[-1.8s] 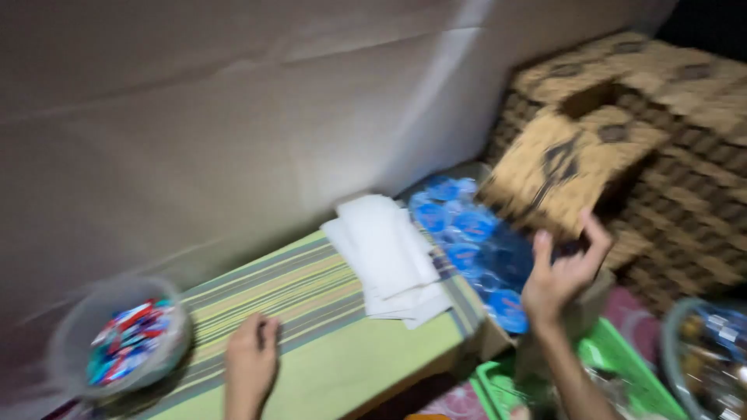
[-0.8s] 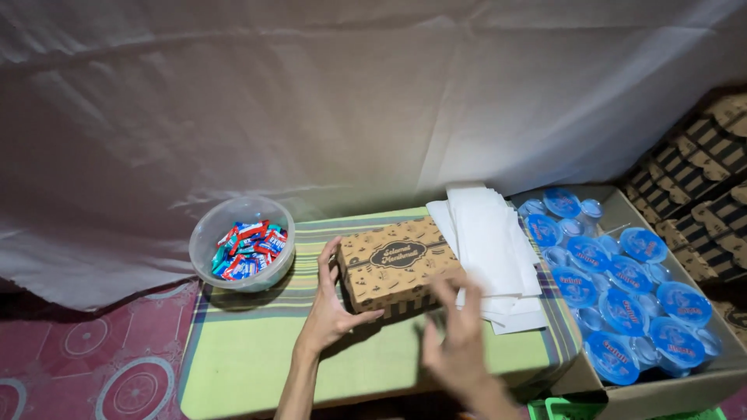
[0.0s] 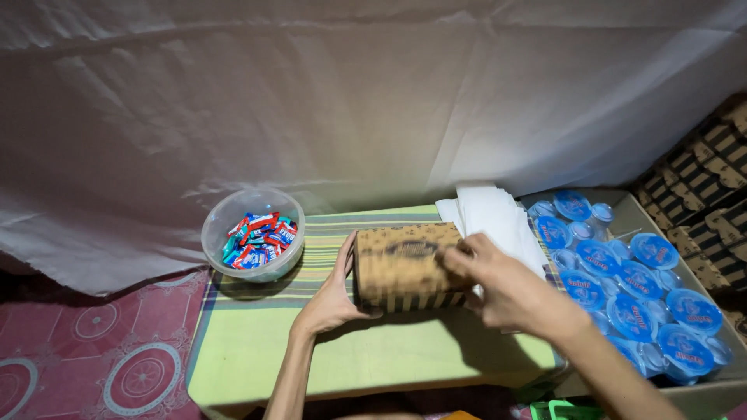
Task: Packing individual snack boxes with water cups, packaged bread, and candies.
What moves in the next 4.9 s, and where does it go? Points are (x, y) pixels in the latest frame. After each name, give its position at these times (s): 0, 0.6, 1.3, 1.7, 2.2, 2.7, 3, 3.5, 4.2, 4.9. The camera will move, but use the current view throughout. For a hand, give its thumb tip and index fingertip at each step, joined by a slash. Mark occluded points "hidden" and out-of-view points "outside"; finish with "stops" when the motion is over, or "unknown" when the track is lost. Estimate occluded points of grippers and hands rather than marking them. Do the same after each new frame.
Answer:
patterned brown cardboard snack box: (409, 268) (410, 259) (407, 259) (407, 255) (410, 281) (406, 283) (386, 271) stops
white paper napkin: (495, 228) (495, 228) (495, 228) (495, 228) (495, 228) (512, 241) (513, 246) (434, 270) (416, 281) (427, 285)
left hand: (385, 319)/(356, 232) (388, 318)/(354, 237) (387, 324)/(356, 237) (389, 322)/(352, 237) (385, 358)/(352, 263) (382, 376)/(351, 267) (338, 306)/(315, 252) (419, 316)/(417, 289) (430, 343)/(438, 317) (384, 302)/(378, 291)
right hand: (475, 303)/(443, 253) (456, 168)/(452, 154) (443, 205)/(450, 180) (490, 212)/(495, 186) (506, 284)/(526, 260) (540, 275)/(540, 265) (547, 271)/(548, 263) (477, 316)/(472, 305) (444, 330)/(442, 313) (467, 304)/(465, 301)

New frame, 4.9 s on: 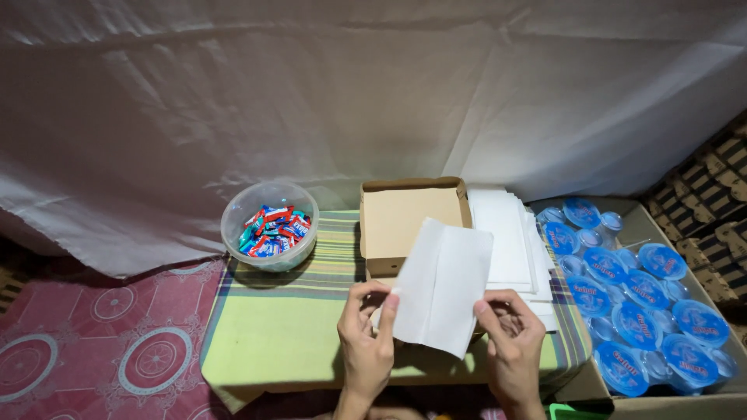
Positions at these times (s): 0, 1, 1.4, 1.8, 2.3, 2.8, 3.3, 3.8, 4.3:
white paper napkin: (440, 287) (446, 288) (453, 293) (438, 287) (425, 288) (432, 299) (429, 304) (419, 300) (412, 312)
left hand: (396, 302)/(390, 290) (469, 387)/(432, 292) (410, 326)/(430, 308) (386, 289)/(400, 273) (394, 284)/(393, 268) (396, 296)/(399, 268) (392, 317)/(400, 278) (387, 314)/(398, 280) (392, 311)/(395, 280)
right hand: (478, 308)/(475, 305) (493, 311)/(478, 283) (489, 321)/(476, 288) (468, 309)/(491, 231) (458, 291)/(479, 228) (477, 294)/(470, 238) (485, 302)/(449, 253) (474, 299)/(436, 256) (440, 298)/(409, 278)

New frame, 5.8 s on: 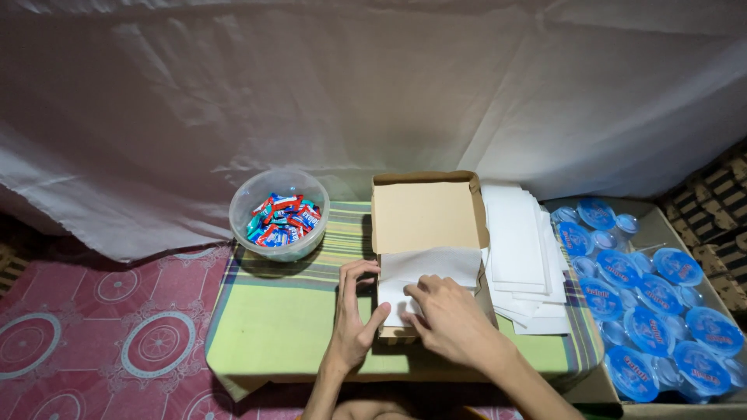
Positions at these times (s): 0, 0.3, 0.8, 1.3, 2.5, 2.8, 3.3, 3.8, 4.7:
white paper napkin: (425, 283) (422, 288) (417, 297) (417, 296) (416, 296) (415, 298) (438, 307) stops
clear water cup with blue lid: (601, 300) (601, 300) (601, 300) (601, 300) (601, 300) (601, 300) (601, 300) (609, 303) (622, 287)
right hand: (411, 316)/(415, 296) (404, 320)/(413, 304) (415, 318)/(417, 295) (424, 293)/(426, 270) (425, 305)/(417, 277) (419, 300)/(410, 268) (480, 290)/(469, 271) (600, 323)/(610, 301) (646, 293)/(666, 267)

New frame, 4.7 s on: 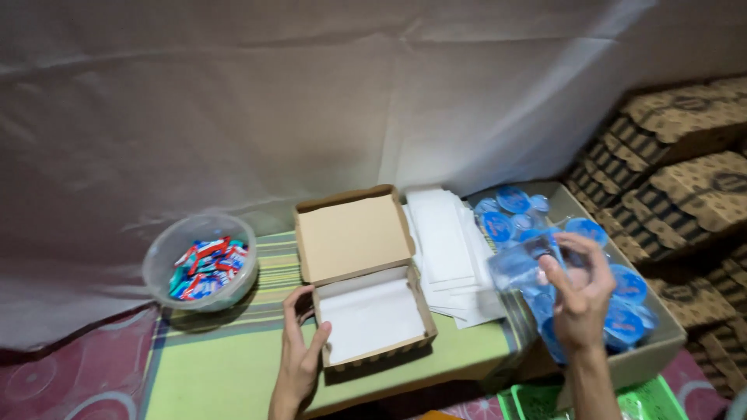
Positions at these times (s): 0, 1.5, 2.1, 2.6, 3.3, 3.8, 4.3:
clear water cup with blue lid: (528, 264) (341, 332) stops
thin wrapped straw: hidden hidden (549, 216) (468, 228) (341, 291) (335, 295) hidden
left hand: (331, 326)/(312, 287) (316, 317)/(323, 311) (318, 318)/(326, 313) (319, 319)/(323, 310) (322, 317)/(325, 311) (321, 316)/(324, 308) (318, 319)/(317, 308)
right hand: (546, 265)/(557, 239) (546, 211)/(544, 204) (563, 222)/(556, 218) (504, 220)/(512, 217) (386, 290)/(355, 284) (365, 302)/(346, 293) (572, 335)/(566, 330)

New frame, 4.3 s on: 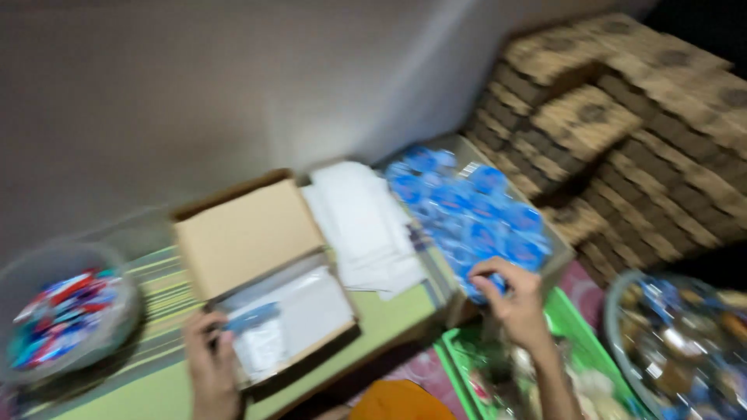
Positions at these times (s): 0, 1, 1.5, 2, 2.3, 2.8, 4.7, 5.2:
wrapped cream and purple cupcake: hidden (547, 360) (505, 322) (305, 315) (317, 323) (317, 323) stops
bread in blue vanilla wrapper: hidden hidden hidden hidden hidden hidden (746, 385) (653, 339)
right hand: (476, 282)/(471, 278) (557, 374)/(558, 335) (523, 353)/(520, 302) (305, 318)/(309, 298) (332, 302)/(305, 309) (330, 311)/(277, 281) (709, 375)/outside (653, 318)/(680, 313)

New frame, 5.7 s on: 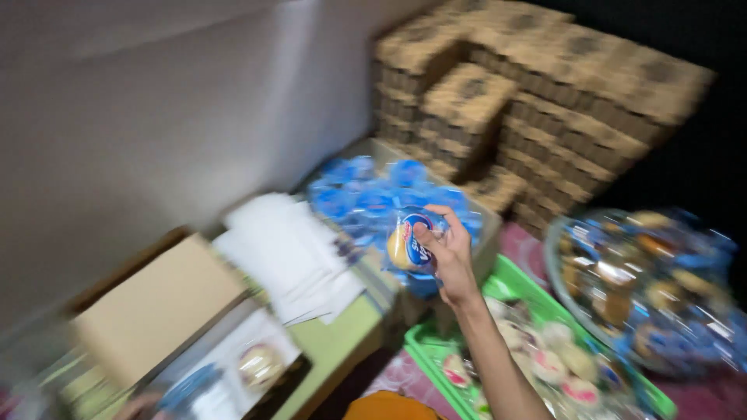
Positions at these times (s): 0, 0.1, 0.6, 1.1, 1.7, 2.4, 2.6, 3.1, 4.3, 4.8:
clear water cup with blue lid: (204, 397) (216, 404) (189, 413) (184, 419) (181, 418) (180, 418) (183, 417) outside stops
bread in blue vanilla wrapper: (413, 243) (368, 249) (185, 324) (211, 339) (207, 340) (213, 337) (202, 325) (172, 331) (193, 352) (195, 351)
left hand: (168, 409)/(164, 394) (175, 411)/(165, 397) (144, 419)/(153, 403) outside/(145, 411) outside/(141, 411) outside/(141, 411) (138, 419)/(136, 408) (159, 362)/(124, 349) (176, 357)/(166, 337) (174, 360)/(169, 333)
right hand: (417, 227)/(424, 208) (372, 236)/(377, 212) (224, 326)/(194, 286) (249, 340)/(189, 317) (233, 326)/(211, 324) (243, 322)/(220, 323) (243, 301)/(221, 305) (236, 340)/(221, 329) (279, 358)/(240, 361) (278, 361)/(248, 360)

